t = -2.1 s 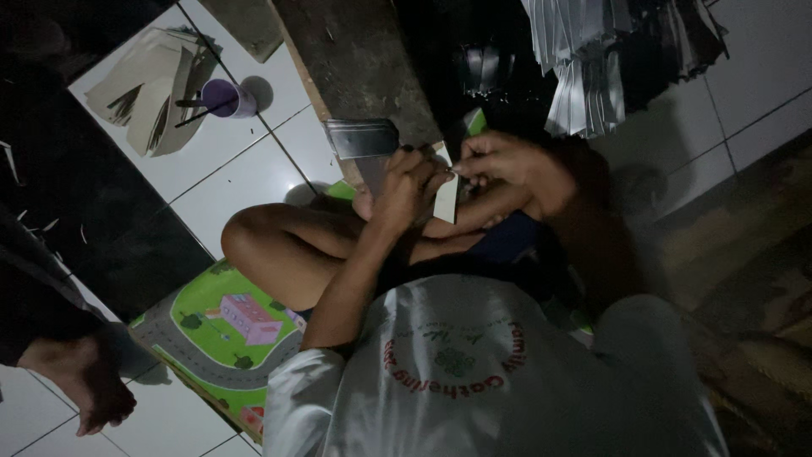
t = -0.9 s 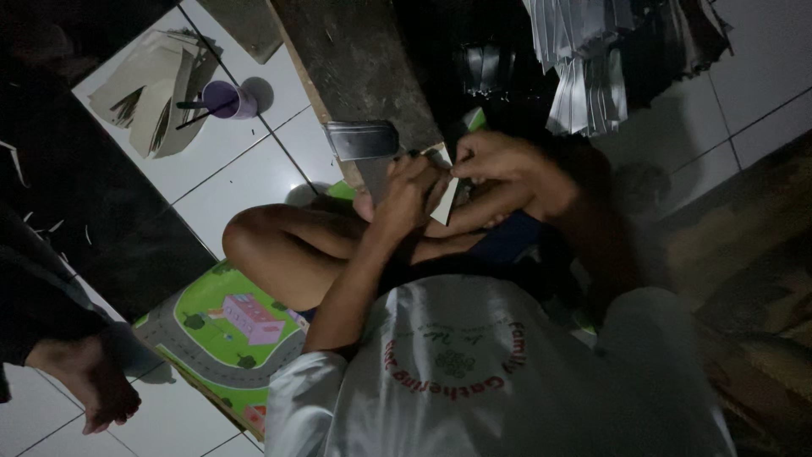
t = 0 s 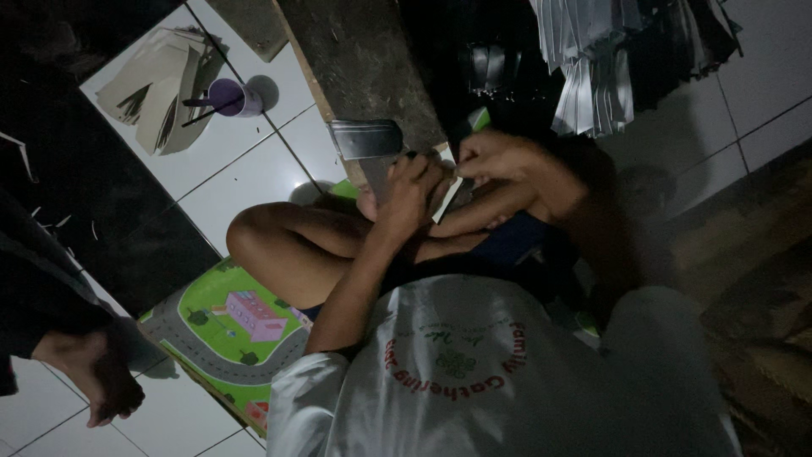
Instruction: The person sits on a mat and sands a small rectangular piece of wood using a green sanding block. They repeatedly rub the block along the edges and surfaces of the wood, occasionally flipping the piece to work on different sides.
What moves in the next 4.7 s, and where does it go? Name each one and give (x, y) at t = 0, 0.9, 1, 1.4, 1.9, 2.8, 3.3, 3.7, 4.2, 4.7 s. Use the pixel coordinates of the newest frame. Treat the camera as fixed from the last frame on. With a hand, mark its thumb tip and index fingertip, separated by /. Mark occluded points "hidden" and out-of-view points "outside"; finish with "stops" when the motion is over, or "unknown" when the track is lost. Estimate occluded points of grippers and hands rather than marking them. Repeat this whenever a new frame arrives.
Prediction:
gray strip with cream backing: (444, 196) (444, 197) (443, 197) (445, 196) (447, 194) (449, 183) (452, 179) (454, 183) (459, 181) (453, 189)
right hand: (458, 173)/(463, 172) (455, 177)/(463, 174) (455, 177)/(464, 173) (454, 174)/(465, 174) (453, 169)/(467, 174) (461, 144)/(460, 152) (452, 151)/(457, 158) (458, 153)/(460, 163) (469, 143)/(466, 151) (523, 144)/(513, 152)

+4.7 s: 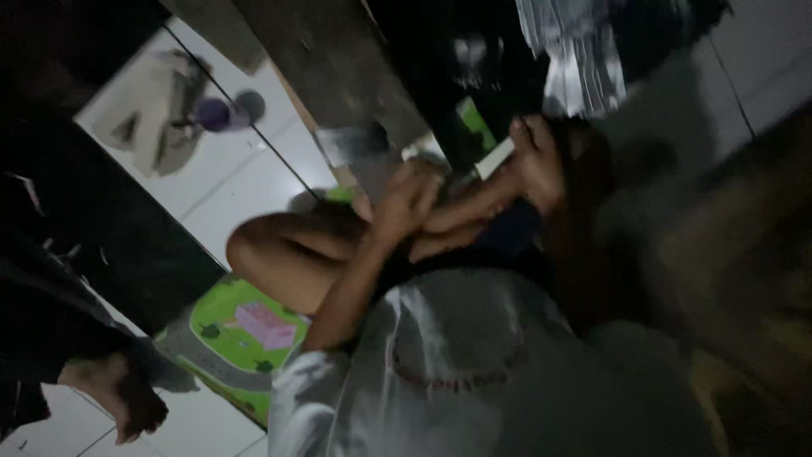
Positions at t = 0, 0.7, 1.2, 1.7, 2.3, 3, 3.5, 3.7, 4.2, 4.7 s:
gray strip with cream backing: (447, 184) (439, 186) (443, 183) (440, 177) (440, 182) (439, 177) (456, 181) (461, 179) (498, 126) (502, 99)
dark flat hand tool: hidden hidden (521, 198) (478, 186) (471, 181) hidden hidden hidden hidden hidden
left hand: (437, 179)/(439, 166) (430, 190)/(426, 177) (441, 197)/(435, 173) (439, 190)/(434, 170) (440, 195)/(435, 181) (427, 190)/(425, 178) (442, 187)/(442, 173) (446, 190)/(445, 172) (396, 182)/(392, 165) (348, 174)/(356, 127)
right hand: (517, 130)/(509, 138) (543, 244)/(557, 236) (507, 218)/(513, 205) (467, 201)/(487, 212) (456, 198)/(476, 208) (572, 221)/(589, 210) (545, 210)/(562, 194) (505, 215)/(509, 198) (494, 117)/(498, 108) (505, 97)/(506, 87)

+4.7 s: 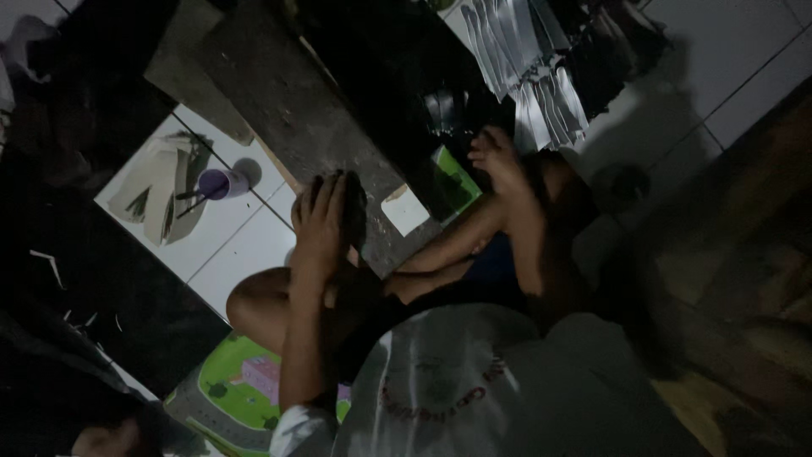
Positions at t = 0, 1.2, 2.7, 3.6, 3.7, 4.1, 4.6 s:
gray strip with cream backing: (343, 193) (398, 205) (437, 197) (442, 193) (443, 192) (448, 190) (460, 185)
left hand: (338, 219)/(340, 177) (391, 215)/(372, 198) (431, 209)/(430, 196) (440, 198)/(435, 187) (440, 199)/(434, 190) (441, 200)/(432, 199) (442, 195)/(434, 188)
right hand: (479, 135)/(481, 126) (435, 210)/(424, 184) (457, 190)/(440, 183) (446, 166)/(447, 172) (447, 164)/(449, 174) (458, 157)/(451, 168) (481, 152)/(477, 146)

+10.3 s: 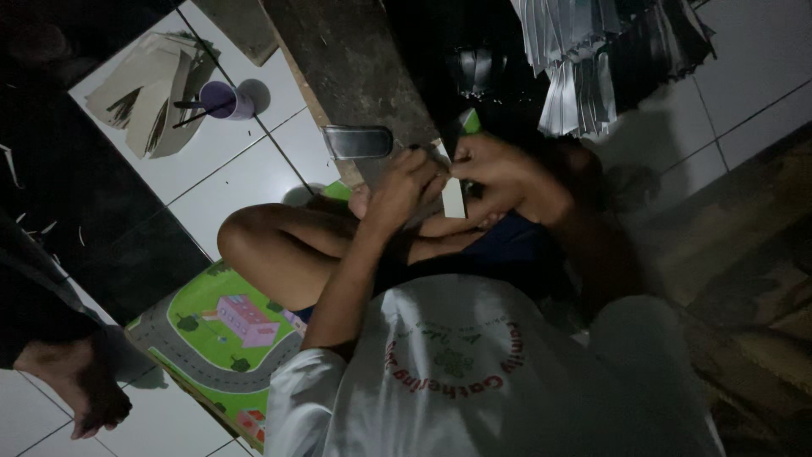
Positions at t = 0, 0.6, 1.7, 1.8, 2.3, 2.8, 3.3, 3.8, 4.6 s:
gray strip with cream backing: (452, 194) (447, 195) (442, 196) (441, 196) (440, 194) (441, 193) (443, 190) (449, 178) (452, 183)
left hand: (445, 180)/(440, 172) (448, 182)/(445, 173) (444, 183)/(441, 174) (443, 182)/(441, 176) (446, 183)/(437, 172) (443, 185)/(441, 175) (434, 194)/(445, 178) (438, 180)/(438, 170) (437, 196)/(444, 182)
right hand: (452, 171)/(454, 166) (454, 170)/(463, 172) (455, 171)/(461, 173) (453, 172)/(462, 174) (451, 171)/(461, 168) (452, 174)/(460, 168) (448, 173)/(462, 169) (452, 150)/(449, 157) (458, 145)/(460, 151)

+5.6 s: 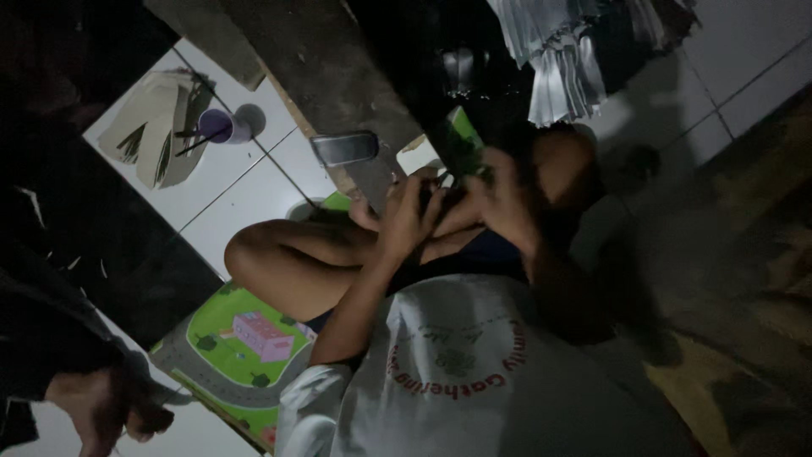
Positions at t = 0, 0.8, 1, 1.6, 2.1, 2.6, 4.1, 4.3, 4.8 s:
gray strip with cream backing: (443, 180) (439, 179) (442, 184) (440, 185) (440, 177) (437, 177) (473, 91) hidden hidden
dark flat hand tool: (488, 171) (488, 190) (468, 174) (467, 184) (469, 166) (473, 165) hidden hidden hidden
left hand: (443, 190)/(434, 169) (444, 199)/(438, 193) (443, 204)/(437, 198) (446, 197)/(436, 196) (442, 188)/(435, 184) (444, 186)/(431, 178) (346, 178)/(333, 161) (348, 190)/(310, 174) (408, 214)/(333, 149)
right hand: (476, 177)/(484, 157) (475, 205)/(482, 187) (461, 195)/(471, 188) (462, 199)/(469, 190) (465, 181)/(469, 172) (466, 184)/(469, 171) (469, 105)/(473, 96) (461, 99)/(469, 83) (447, 111)/(428, 100)

